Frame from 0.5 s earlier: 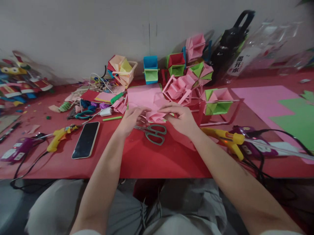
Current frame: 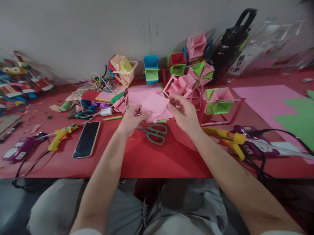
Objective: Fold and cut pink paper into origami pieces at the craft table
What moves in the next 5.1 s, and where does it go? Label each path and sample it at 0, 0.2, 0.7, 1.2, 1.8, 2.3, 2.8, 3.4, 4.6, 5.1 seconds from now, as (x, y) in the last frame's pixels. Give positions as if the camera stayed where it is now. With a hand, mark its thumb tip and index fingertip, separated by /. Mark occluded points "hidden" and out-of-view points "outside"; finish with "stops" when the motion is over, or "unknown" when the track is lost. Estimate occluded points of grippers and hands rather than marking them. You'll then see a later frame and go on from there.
folded pink origami paper: (156, 108) (150, 109) (152, 106) (153, 107) (153, 109) (153, 109) (155, 110) (157, 105) (158, 106) (157, 109)
left hand: (153, 113)/(149, 111) (151, 109)/(147, 108) (156, 114)/(154, 108) (156, 112)/(151, 106) (154, 113)/(146, 101) (154, 112)/(146, 102) (159, 117)/(149, 106) (157, 112)/(154, 111) (159, 114)/(156, 111) (161, 118)/(157, 120)
right hand: (167, 107)/(166, 98) (161, 110)/(159, 109) (161, 112)/(161, 114) (161, 113)/(162, 115) (160, 113)/(161, 116) (161, 112)/(161, 116) (164, 109)/(163, 113) (166, 107)/(164, 110) (159, 111)/(161, 115) (161, 109)/(167, 117)

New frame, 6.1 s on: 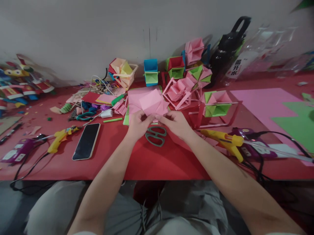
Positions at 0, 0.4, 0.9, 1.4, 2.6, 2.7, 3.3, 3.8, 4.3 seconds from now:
folded pink origami paper: (154, 104) (152, 103) (153, 104) (150, 103) (153, 106) (153, 106) (159, 111) (159, 110) (160, 118)
left hand: (157, 114)/(155, 117) (157, 112)/(154, 116) (156, 112)/(154, 114) (155, 111)/(153, 114) (159, 117)/(154, 119) (158, 116)/(154, 119) (161, 120)/(153, 125) (157, 117)/(148, 125) (149, 116)/(155, 111)
right hand: (154, 117)/(162, 124) (156, 114)/(162, 124) (156, 115)/(160, 123) (160, 112)/(161, 115) (164, 106)/(164, 116) (165, 106)/(164, 114) (159, 111)/(167, 120) (167, 104)/(170, 115) (161, 115)/(167, 111)

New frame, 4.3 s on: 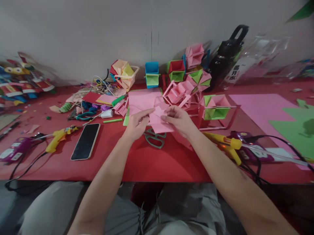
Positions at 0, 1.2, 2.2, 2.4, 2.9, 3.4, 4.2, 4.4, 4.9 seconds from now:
folded pink origami paper: (160, 119) (157, 121) (154, 119) (154, 119) (154, 117) (155, 116) (156, 116) (156, 116) (154, 116)
left hand: (149, 118)/(155, 113) (149, 113)/(147, 118) (148, 113)/(139, 121) (149, 113)/(137, 120) (148, 114)/(136, 120) (153, 114)/(141, 118) unknown
right hand: (161, 116)/(167, 113) (160, 116)/(162, 116) (157, 120)/(159, 113) (160, 117)/(161, 113) (163, 115)/(163, 116) (165, 113)/(160, 113) (160, 116)/(168, 125) (161, 115)/(170, 124) (159, 117)/(157, 115)

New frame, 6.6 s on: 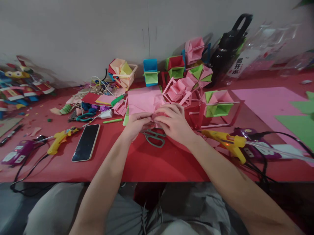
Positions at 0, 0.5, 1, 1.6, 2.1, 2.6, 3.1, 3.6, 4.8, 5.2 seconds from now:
folded pink origami paper: (155, 119) (154, 120) (154, 121) (155, 122) (159, 117) (157, 114) (167, 115) (166, 116) (160, 112) (160, 111)
left hand: (153, 120)/(155, 117) (154, 122)/(156, 119) (154, 124)/(156, 121) (156, 128)/(156, 123) (154, 125)/(152, 120) (147, 119)/(148, 115) (156, 123)/(160, 122) (156, 124)/(160, 123) (155, 118)/(151, 115) (155, 118)/(152, 115)
right hand: (158, 120)/(154, 123) (157, 122)/(154, 125) (157, 122)/(155, 125) (157, 122)/(156, 124) (155, 121)/(160, 102) (158, 123)/(159, 107) (168, 118)/(163, 114) (169, 119)/(166, 119) (160, 113)/(161, 108) (165, 108)/(165, 108)

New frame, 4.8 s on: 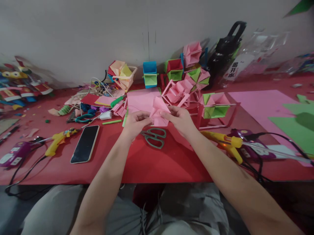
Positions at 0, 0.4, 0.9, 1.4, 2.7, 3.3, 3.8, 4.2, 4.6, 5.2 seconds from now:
right hand: (160, 114)/(160, 110) (164, 109)/(164, 110) (155, 119)/(159, 111) (162, 112)/(166, 106) (162, 112)/(167, 105) (161, 111)/(166, 105) (163, 111)/(168, 105) (159, 114)/(164, 107) (167, 106)/(163, 109) (163, 110)/(163, 117)

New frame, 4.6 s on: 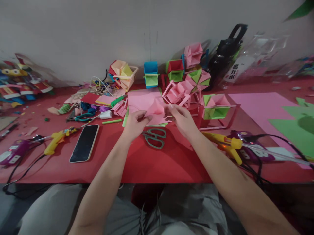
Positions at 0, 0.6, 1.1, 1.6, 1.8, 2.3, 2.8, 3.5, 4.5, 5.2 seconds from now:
folded pink origami paper: (155, 114) (157, 115) (152, 118) (148, 120) (148, 120) (152, 123) (153, 120) (153, 119) (161, 116) (164, 119)
left hand: (154, 116)/(149, 122) (158, 121)/(156, 117) (149, 117)/(150, 111) (145, 109)/(146, 109) (150, 115)/(147, 109) (152, 120)/(152, 116) (154, 117)/(148, 115) (156, 122)/(152, 112) (154, 117)/(151, 118) (154, 117)/(152, 116)
right hand: (168, 106)/(163, 110) (164, 111)/(163, 117) (156, 124)/(156, 120) (156, 125)/(150, 124) (157, 126)/(149, 124) (152, 132)/(150, 127) (153, 128)/(151, 123) (159, 116)/(158, 113) (160, 116)/(166, 107) (157, 121)/(156, 114)

